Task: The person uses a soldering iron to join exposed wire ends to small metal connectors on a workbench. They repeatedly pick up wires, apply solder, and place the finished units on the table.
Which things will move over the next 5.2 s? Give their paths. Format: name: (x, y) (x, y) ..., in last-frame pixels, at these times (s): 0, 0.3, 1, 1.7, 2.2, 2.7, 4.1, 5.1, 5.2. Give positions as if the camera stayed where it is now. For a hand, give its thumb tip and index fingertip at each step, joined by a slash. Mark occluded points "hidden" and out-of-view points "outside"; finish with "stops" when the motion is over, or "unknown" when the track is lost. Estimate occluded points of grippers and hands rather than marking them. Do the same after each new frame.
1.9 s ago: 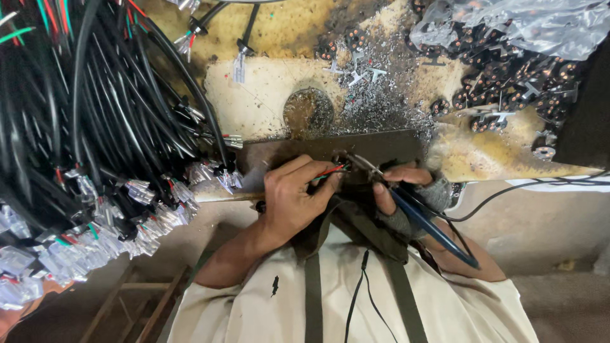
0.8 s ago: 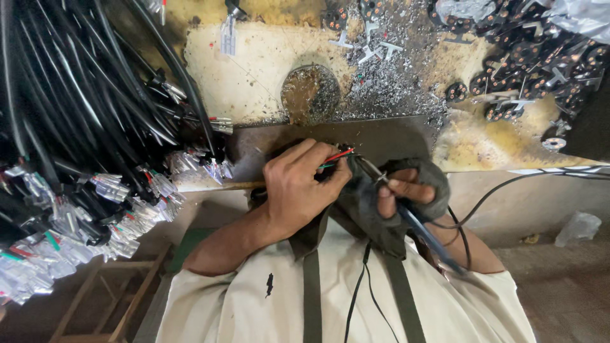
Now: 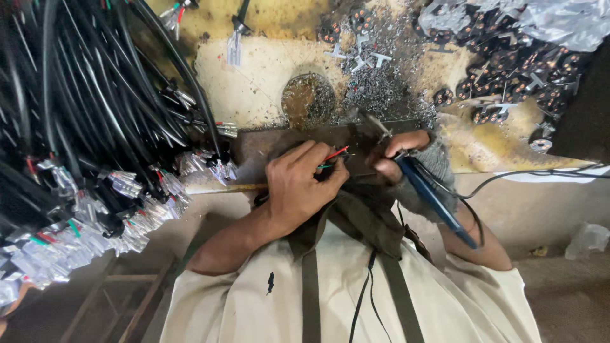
blue-handled soldering iron: (413, 173) (393, 173) (392, 175) (383, 186) (400, 202) (409, 202) (382, 201) (378, 199) (397, 197)
black cable with red, green and white wires: (324, 164) (318, 165) (326, 157) (316, 159) (324, 159) (328, 164) (328, 156) (328, 152) (303, 157)
left hand: (340, 161)/(329, 157) (336, 164)/(333, 147) (331, 157)/(329, 150) (330, 154)/(323, 148) (335, 156)/(328, 147) (338, 159)/(324, 162) (337, 154)/(331, 149) (333, 147)/(325, 147) (315, 141)/(305, 148)
right hand: (375, 166)/(399, 150) (351, 159)/(375, 144) (356, 157)/(355, 158) (350, 159)/(357, 148) (382, 178)/(389, 171) (386, 179)/(399, 171) (358, 191)/(359, 179) (359, 189)/(352, 176) (361, 188)/(364, 171)

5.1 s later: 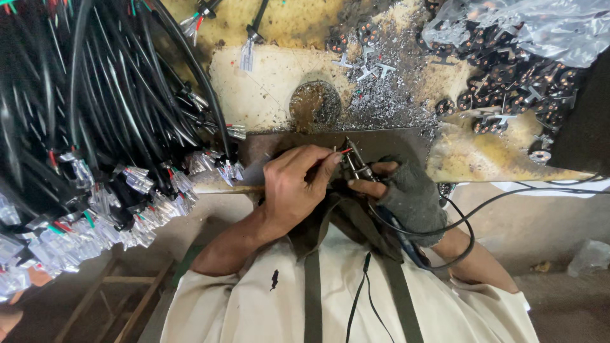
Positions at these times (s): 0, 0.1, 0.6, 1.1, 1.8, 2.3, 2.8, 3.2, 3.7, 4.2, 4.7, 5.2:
blue-handled soldering iron: (379, 205) (399, 203) (394, 206) (375, 204) (382, 200) (392, 223) (396, 227) (411, 218) (396, 225) (407, 217) (457, 155) (419, 180)
black cable with red, green and white wires: (332, 157) (308, 161) (310, 171) (340, 171) (338, 169) (338, 173) (342, 171) (341, 170) (341, 167) stops
small round black connector with metal contacts: (340, 158) (340, 158) (340, 158) hidden hidden (350, 164) (348, 160) (348, 159) (350, 163) (352, 158) (354, 164) (348, 166)
left hand: (337, 153)/(329, 152) (320, 146)/(310, 153) (328, 152)/(314, 159) (343, 176)/(340, 168) (340, 171)/(332, 170) (342, 170)/(333, 169) (346, 173)/(335, 166) (344, 172)/(333, 166) (343, 172)/(333, 164) (342, 171)/(332, 166) (341, 166)/(330, 162) (344, 165)/(336, 159)
right hand: (361, 195)/(354, 182) (363, 193)/(366, 176) (355, 187)/(374, 177) (358, 168)/(344, 178) (354, 177)/(371, 163) (372, 200)/(382, 200) (381, 197)/(387, 198) (384, 198)/(394, 194) (374, 199)/(385, 198) (377, 199)/(386, 194) (430, 124)/(457, 132) (402, 144)/(423, 147)

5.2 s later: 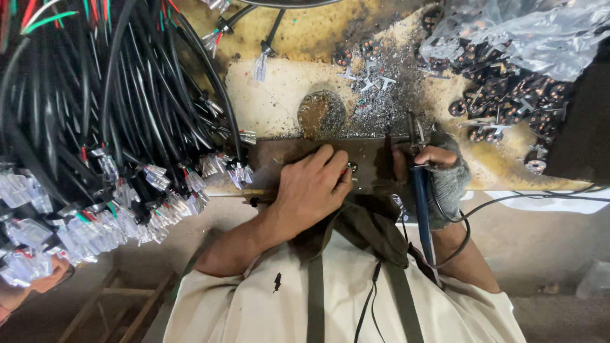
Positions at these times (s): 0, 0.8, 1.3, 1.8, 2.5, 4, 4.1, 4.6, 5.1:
blue-handled soldering iron: (420, 189) (402, 187) (396, 191) (392, 182) (392, 180) (401, 184) (399, 184) (390, 190) (390, 198)
black cable with red, green and white wires: (345, 171) (343, 170) (342, 168) (328, 177) hidden hidden hidden hidden hidden
black cable with red, green and white wires: (217, 86) (217, 86) (217, 86) (217, 86) (167, 81) (317, 187) (320, 182) (302, 154) (320, 185)
left hand: (348, 172)/(340, 166) (348, 171)/(339, 165) (345, 172)/(334, 169) (286, 208)/(281, 196) (203, 137)/(195, 118) (341, 178)/(335, 169) (337, 173)/(332, 164) (317, 138)/(308, 143) (345, 175)/(335, 170)
right hand: (403, 154)/(423, 157) (401, 160)/(392, 144) (360, 172)/(390, 159) (357, 159)/(387, 150) (364, 166)/(378, 154) (359, 165)/(378, 154) (354, 173)/(355, 171) (359, 171)/(381, 161) (369, 182)/(387, 167)

